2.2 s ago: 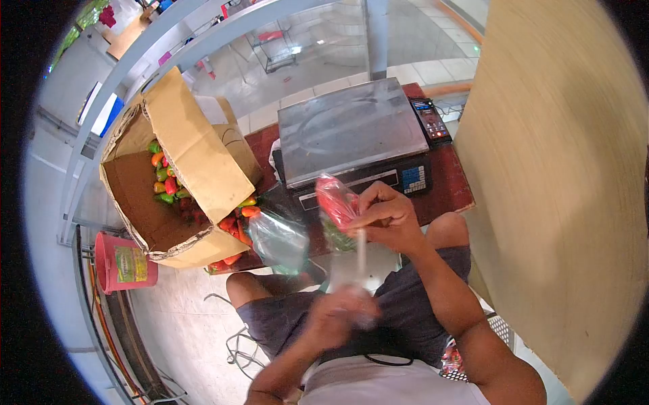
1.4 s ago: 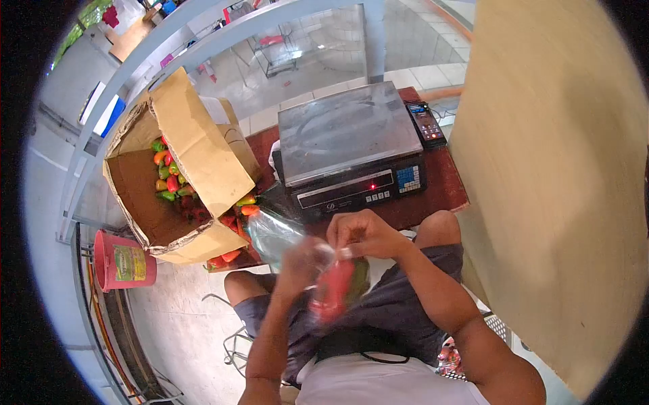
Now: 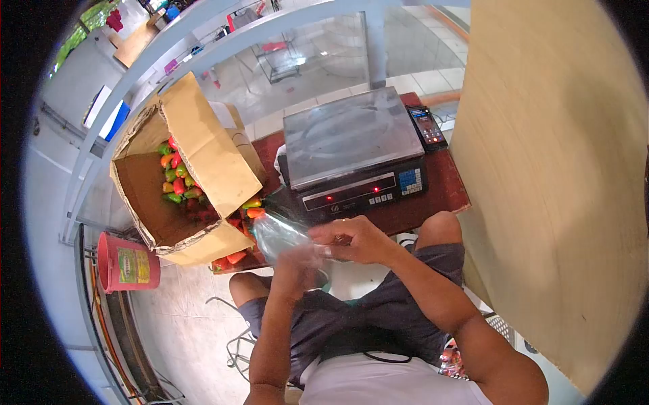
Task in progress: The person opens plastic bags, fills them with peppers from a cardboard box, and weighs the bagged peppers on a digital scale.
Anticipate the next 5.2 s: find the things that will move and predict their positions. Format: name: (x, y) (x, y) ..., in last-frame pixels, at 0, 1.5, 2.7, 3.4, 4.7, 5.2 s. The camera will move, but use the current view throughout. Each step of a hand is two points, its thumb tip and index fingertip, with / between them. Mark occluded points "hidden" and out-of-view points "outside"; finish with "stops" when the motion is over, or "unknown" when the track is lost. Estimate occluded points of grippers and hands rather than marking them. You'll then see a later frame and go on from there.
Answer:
clear plastic bag of peppers: (316, 265) (316, 252) (324, 258) (331, 296) (469, 345) hidden
left hand: (311, 252)/(319, 256) (322, 259)/(308, 249) (321, 248)/(317, 248) (319, 288)/(324, 253) (274, 283)/(274, 273) (283, 243)/(279, 243)
right hand: (330, 252)/(311, 228) (326, 253)/(320, 254) (329, 251)/(330, 245) (329, 289)/(329, 268) (476, 329)/(482, 327) (303, 297)/(295, 281)

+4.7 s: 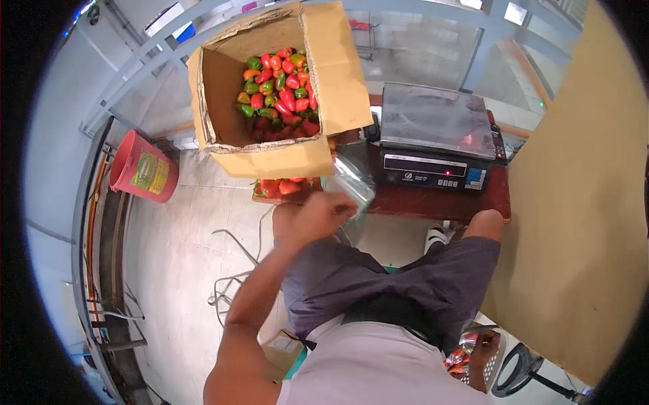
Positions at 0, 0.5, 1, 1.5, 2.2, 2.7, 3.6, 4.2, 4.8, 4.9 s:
clear plastic bag: hidden (350, 202) (331, 202) (343, 231) (374, 202) (418, 230) (413, 238) (396, 228) (398, 228) (394, 236)
left hand: (349, 215)/(353, 206) (349, 189)/(343, 189) (273, 184)/(285, 191) (322, 219)/(327, 224) (301, 216)/(302, 219) (375, 217)/(370, 185) (400, 250)/(398, 248) (402, 251)/(389, 250) (385, 239)/(379, 230) (376, 227)/(372, 220)
right hand: (479, 336)/(485, 335) (363, 242)/(363, 223) (346, 228)/(343, 199) (363, 229)/(368, 216) (461, 201)/(454, 197) (436, 221)/(436, 217) (416, 226)/(420, 220) (408, 238)/(409, 241) (418, 225)/(420, 211) (415, 229)/(415, 215)

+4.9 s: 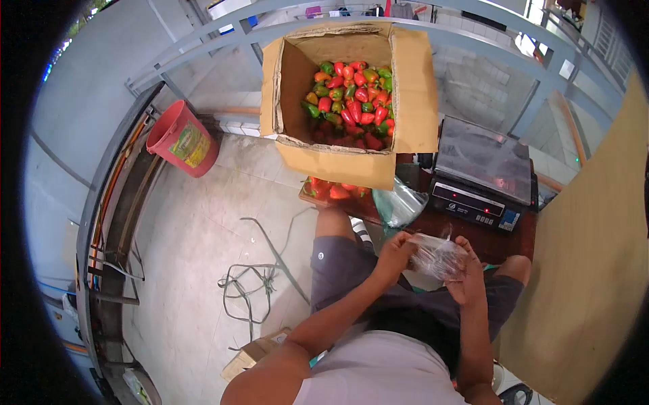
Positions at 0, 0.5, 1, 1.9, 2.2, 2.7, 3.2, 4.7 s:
clear plastic bag: (436, 256) (430, 266) (481, 220) (464, 216) (460, 216) (455, 214) (458, 223) (458, 221)
handful of red and green peppers: hidden hidden hidden (328, 101) (332, 97) (327, 96) (443, 228) (452, 221)
left hand: (420, 245)/(417, 239) (411, 247)/(412, 245) (331, 112)/(339, 100) (347, 92)/(318, 84) (353, 97)/(333, 82) (323, 67)/(348, 66) (454, 210)/(464, 211) (449, 230)/(458, 195)
right hand: (458, 252)/(459, 241) (458, 264)/(454, 248) (492, 237)/(497, 219) (476, 219)/(476, 211) (472, 222)/(474, 211) (462, 238)/(473, 207) (455, 247)/(463, 220) (463, 239)/(469, 206)

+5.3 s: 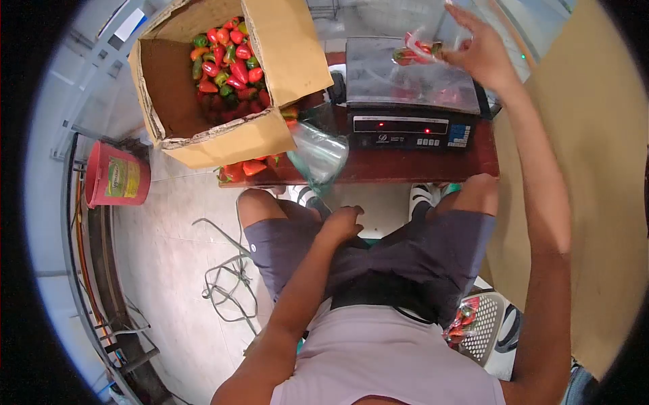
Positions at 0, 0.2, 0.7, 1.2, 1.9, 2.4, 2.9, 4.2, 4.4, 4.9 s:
clear plastic bag: (426, 49) (425, 67) (424, 78) stops
handful of red and green peppers: (416, 52) (415, 67) (413, 69) (413, 69) (413, 69) (413, 69) (411, 77) (413, 68) stops
green pepper: hidden hidden (378, 235) hidden hidden (381, 210) (377, 124) (433, 94) stops
red pepper: hidden hidden hidden hidden hidden hidden hidden (306, 105) (409, 178) (387, 158)
left hand: (361, 227)/(360, 211) (365, 219)/(364, 204) (362, 223)/(370, 220) (378, 243)/(381, 241) (380, 239)/(383, 235) (380, 211)/(388, 198) (393, 126)/(398, 106) (308, 135)/(305, 89) (408, 191)/(407, 172) (380, 171)/(378, 144)
right hand: (445, 49)/(447, 5) (439, 82)/(448, 46) (480, 116)/(486, 98) (487, 147)/(494, 133) (464, 135)/(472, 119) (454, 116)/(457, 95) (449, 92)/(454, 63) (449, 117)/(452, 103) (439, 113)/(445, 95) (448, 114)/(450, 97)

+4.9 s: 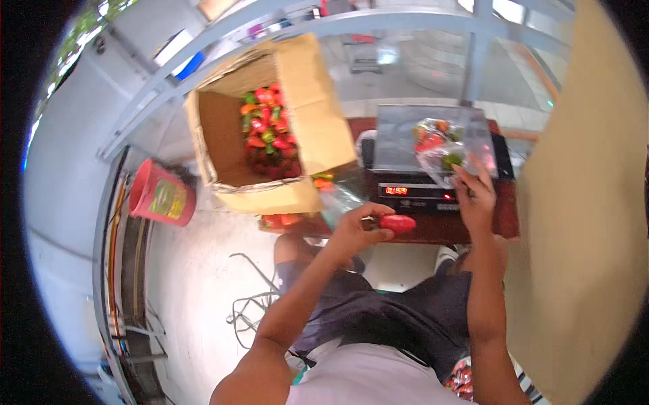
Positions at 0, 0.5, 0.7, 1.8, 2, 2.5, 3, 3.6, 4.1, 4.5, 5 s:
clear plastic bag: (440, 148) (440, 148) (440, 148) (443, 143) (442, 144) (442, 149) (445, 140) (434, 233) (367, 350) (384, 374) (444, 286)
handful of red and green peppers: (434, 136) (434, 136) (434, 136) (434, 136) (434, 136) (434, 136) (440, 134) (418, 235) (381, 376) (390, 365) (461, 245)
red pepper: (398, 224) (284, 150) hidden hidden hidden hidden hidden hidden hidden hidden hidden
left hand: (390, 235)/(391, 212) (260, 144)/(265, 132) (272, 134)/(270, 134) (443, 159)/(445, 146) (441, 164)/(442, 149) (416, 161)/(430, 145) (413, 142)/(414, 137) (477, 198)/(472, 185) (374, 232)/(360, 245) (376, 345)/(370, 330) outside/(439, 394)
right hand: (458, 183)/(458, 166) (457, 175)/(455, 164) (456, 172)/(453, 162) (451, 182)/(459, 156) (451, 173)/(459, 146) (463, 196)/(460, 160) (474, 163)/(473, 155) (459, 220)/(466, 146) (361, 375)/(350, 376) (370, 351)/(361, 352) (446, 349)/(459, 333)

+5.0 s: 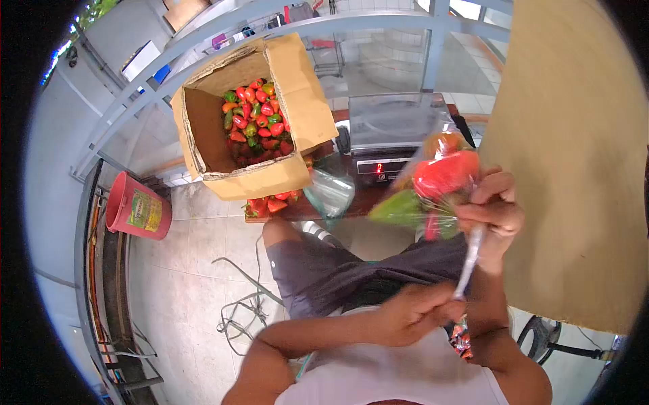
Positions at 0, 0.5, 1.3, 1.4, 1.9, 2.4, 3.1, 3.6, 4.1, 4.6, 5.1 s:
clear plastic bag: (434, 187) (390, 234) (409, 222) (419, 282) (397, 227) (406, 192) (489, 271) (476, 344) (471, 335) hidden hidden
clear plastic bag: hidden hidden hidden hidden hidden hidden hidden (330, 191) (333, 193) (345, 190) (331, 232)
handful of red and green peppers: (438, 177) (388, 224) (412, 214) (414, 287) (396, 229) (406, 189) hidden hidden hidden hidden hidden
left hand: (457, 316)/(458, 306) (395, 255)/(396, 245) (400, 250)/(402, 240) (396, 250)/(402, 242) (396, 201)/(396, 206) (424, 215)/(426, 197) (482, 275)/(496, 258) (333, 201)/(329, 198) (329, 192)/(324, 193) (334, 215)/(336, 216) (246, 222)/(252, 222)
right hand: (452, 233)/(457, 219) (425, 219)/(432, 219) (441, 227)/(421, 205) (417, 245)/(400, 224) (410, 211)/(407, 203) (430, 200)/(426, 200) (491, 279)/(491, 270) (489, 349)/(490, 350) (467, 344)/(466, 341) (356, 223)/(346, 200) (407, 221)/(401, 224)

